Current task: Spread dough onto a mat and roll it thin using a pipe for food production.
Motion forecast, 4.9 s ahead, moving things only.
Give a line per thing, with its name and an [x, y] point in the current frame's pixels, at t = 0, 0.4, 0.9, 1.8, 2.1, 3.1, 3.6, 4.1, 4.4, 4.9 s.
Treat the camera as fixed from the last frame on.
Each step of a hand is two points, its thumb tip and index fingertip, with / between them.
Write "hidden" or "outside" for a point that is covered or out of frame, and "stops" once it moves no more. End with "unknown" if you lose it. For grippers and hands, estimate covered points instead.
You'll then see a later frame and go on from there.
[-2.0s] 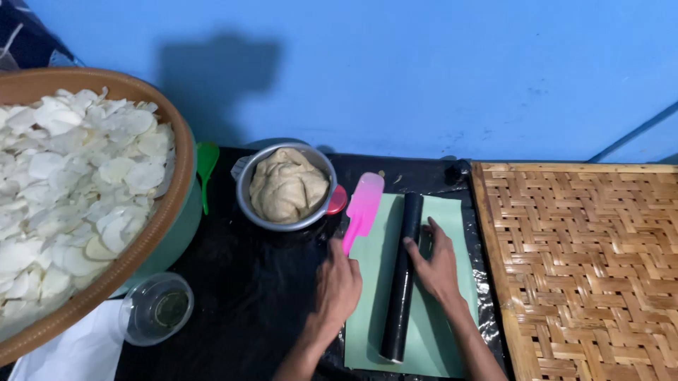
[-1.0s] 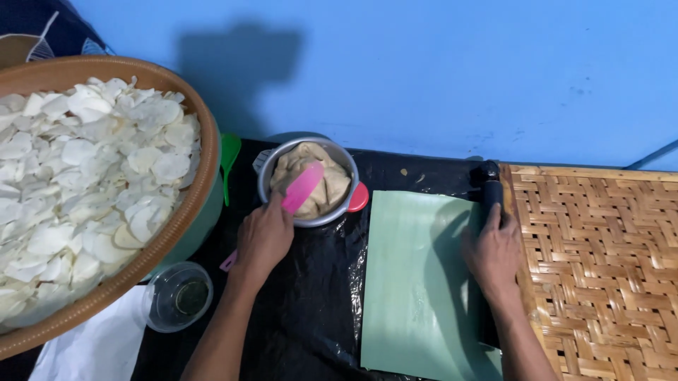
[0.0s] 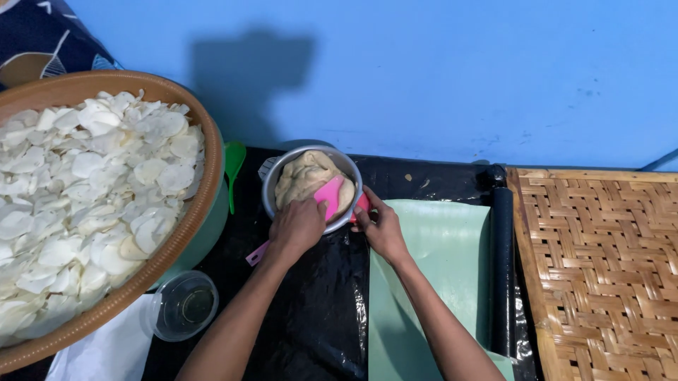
pink spatula: [297, 219] [292, 222] [298, 219] [345, 279] [343, 290] [337, 327] [319, 320] [363, 340] [342, 340] [325, 352]
black rolling pipe: [503, 271] [503, 271] [503, 271] [503, 271] [496, 241] [458, 241] stops
small beige dough portion: hidden [347, 198] [347, 191] [391, 255] [396, 272] [394, 307] [395, 305] [395, 306] [396, 307] [391, 310]
left hand: [325, 203]/[314, 213] [325, 206]/[314, 214] [320, 203]/[318, 219] [362, 268]/[358, 276] [364, 283]/[355, 287] [334, 340]/[368, 307] [322, 328]/[353, 298] [370, 352]/[390, 312] [350, 355]/[376, 310] [337, 361]/[353, 319]
right hand: [356, 209]/[362, 186] [356, 216]/[360, 188] [366, 230]/[376, 201] [421, 345]/[411, 293] [467, 271]/[504, 238] [446, 295]/[481, 255] [445, 294]/[478, 254] stops

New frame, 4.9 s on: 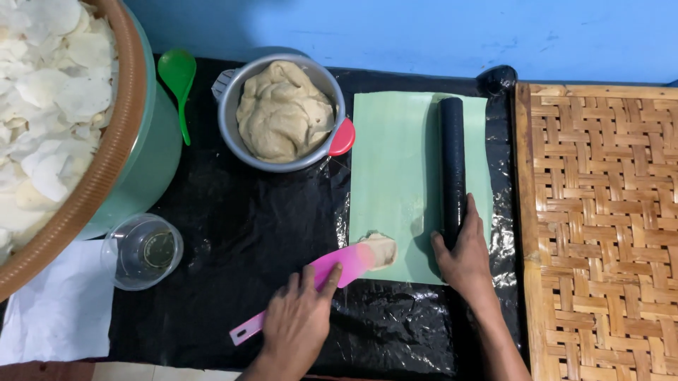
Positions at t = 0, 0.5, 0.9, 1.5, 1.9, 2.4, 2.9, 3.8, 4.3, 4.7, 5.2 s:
pink spatula: [305, 293] [359, 299] [372, 299] [339, 291] [296, 277] [259, 251] [258, 245] stops
black rolling pipe: [453, 178] [454, 178] [454, 177] [453, 177] [455, 184] [428, 242] [383, 264] [382, 234] [383, 217] [386, 266] [386, 265]
left hand: [318, 301]/[336, 259] [360, 324]/[369, 273] [379, 318]/[388, 270] [348, 312]/[356, 266] [314, 275]/[311, 246] [296, 258]/[287, 232] [364, 280]/[359, 249] [373, 203]/[352, 170] [368, 232]/[360, 203] [372, 288]/[363, 253] [375, 269]/[356, 231]
right hand: [435, 235]/[476, 196] [436, 235]/[475, 194] [437, 235]/[474, 194] [436, 234]/[473, 194] [436, 232]/[473, 196] [473, 291]/[475, 244] [416, 284]/[419, 248] [416, 202]/[429, 169] [436, 182]/[436, 179] [411, 266]/[424, 244] [413, 258]/[421, 224]

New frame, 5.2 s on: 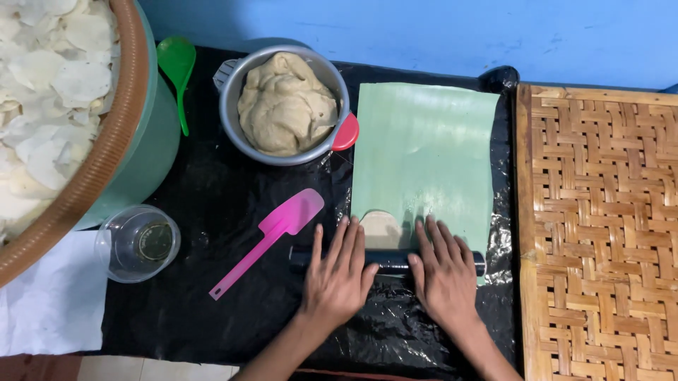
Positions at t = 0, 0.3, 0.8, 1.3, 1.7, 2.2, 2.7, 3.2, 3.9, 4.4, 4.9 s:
black rolling pipe: [388, 261] [387, 244] [383, 270] [387, 256] [386, 233] [385, 204] [383, 209] [384, 265] [389, 238] [384, 218] [379, 205]
light green mat: [423, 180] [423, 180] [423, 180] [423, 180] [423, 180] [423, 180] [422, 178] [419, 201] [418, 208] stops
left hand: [376, 266]/[357, 228] [377, 224]/[359, 182] [349, 286]/[361, 254] [359, 270]/[353, 235] [369, 219]/[352, 182] [377, 179]/[363, 166] [361, 227]/[359, 196] [359, 282]/[354, 254] [375, 221]/[360, 185] [378, 189]/[370, 163] [364, 222]/[360, 190]
right hand: [412, 255]/[421, 222] [415, 218]/[426, 186] [401, 287]/[425, 246] [409, 269]/[426, 237] [415, 221]/[424, 189] [420, 170]/[437, 144] [415, 290]/[415, 267] [424, 313]/[420, 297] [408, 230]/[416, 196] [420, 172]/[436, 145] [429, 161]/[430, 157]

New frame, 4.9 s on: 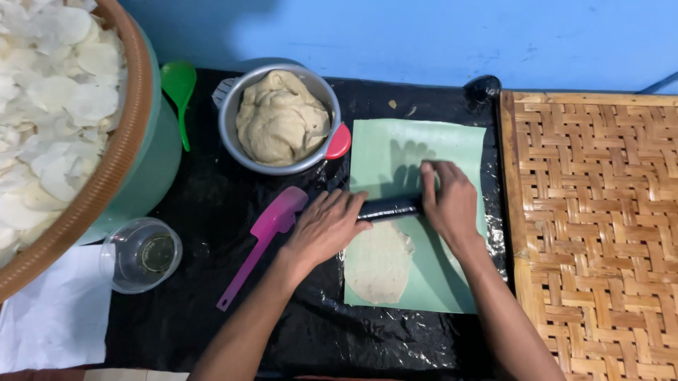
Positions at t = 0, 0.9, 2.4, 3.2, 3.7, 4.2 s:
black rolling pipe: [381, 210] [392, 227] [386, 241] [392, 259] [392, 258] [397, 255]
left hand: [368, 227]/[362, 195] [381, 229]/[364, 192] [359, 263]/[352, 233] [367, 281]/[363, 251] [369, 280]/[365, 249] [355, 280]/[355, 269]
right hand: [428, 165]/[429, 161] [417, 225]/[427, 191] [428, 134]/[429, 102] [354, 201]/[357, 201] [366, 170]/[368, 171] [294, 230]/[298, 217]

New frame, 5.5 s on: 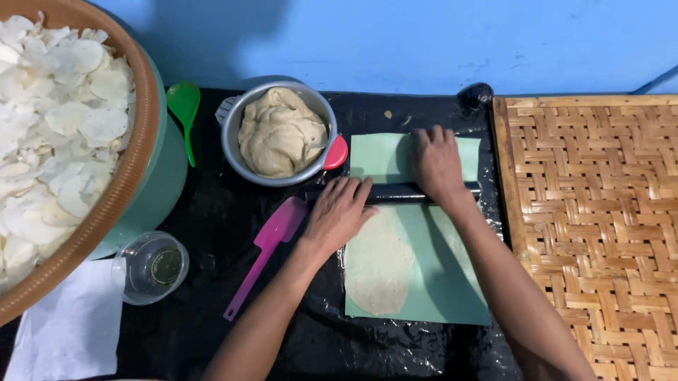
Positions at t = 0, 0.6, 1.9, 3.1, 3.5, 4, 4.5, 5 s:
pink spatula: [264, 255] [264, 255] [264, 255] [264, 255] [264, 255] [268, 257] [244, 257] [256, 168]
black rolling pipe: [393, 194] [393, 279] [395, 225] [395, 289] [330, 222] [324, 234] stops
left hand: [375, 212]/[369, 179] [372, 294]/[374, 264] [374, 222]/[362, 190] [356, 306]/[357, 282] [317, 265]/[296, 243] [270, 266]/[253, 254] [250, 274]/[235, 253] [276, 158]/[267, 166]
right hand: [411, 151]/[420, 121] [405, 209]/[414, 180] [422, 165]/[432, 149] [420, 317]/[421, 288] [423, 315]/[414, 289] [419, 311]/[412, 287] [358, 185]/[360, 176] [341, 161]/[356, 138]

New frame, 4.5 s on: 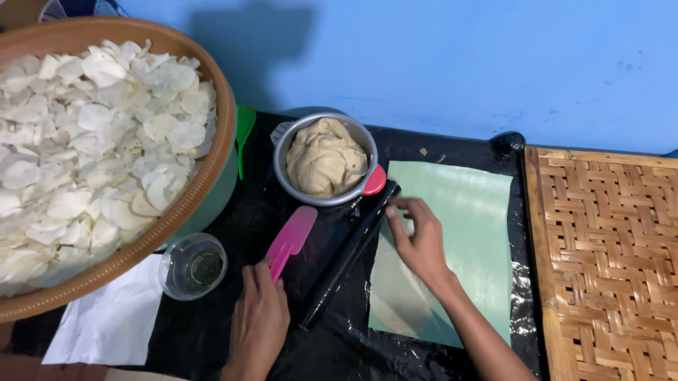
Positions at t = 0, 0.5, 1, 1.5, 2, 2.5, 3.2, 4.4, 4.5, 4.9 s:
pink spatula: [276, 267] [296, 185] [304, 183] [301, 184] [302, 197] [353, 270] [389, 303] [397, 330] [405, 335] [437, 342]
small beige dough portion: hidden hidden hidden [361, 182] [361, 175] [410, 237] [452, 287] [434, 288] stops
left hand: [280, 283]/[268, 261] [315, 177]/[305, 183] [335, 179]/[319, 183] [329, 178]/[314, 184] [324, 185]/[309, 200] [364, 263]/[354, 274] [392, 310]/[405, 275] [391, 354]/[411, 305] [404, 358]/[418, 309] [440, 360]/[434, 309]
right hand: [390, 210]/[392, 201] [373, 186]/[388, 166] [373, 189]/[387, 169] [374, 191]/[388, 171] [417, 212]/[417, 192] [478, 363]/[454, 317] [457, 329]/[482, 294] [464, 324]/[477, 305] [464, 322]/[478, 305] [467, 323]/[486, 315]

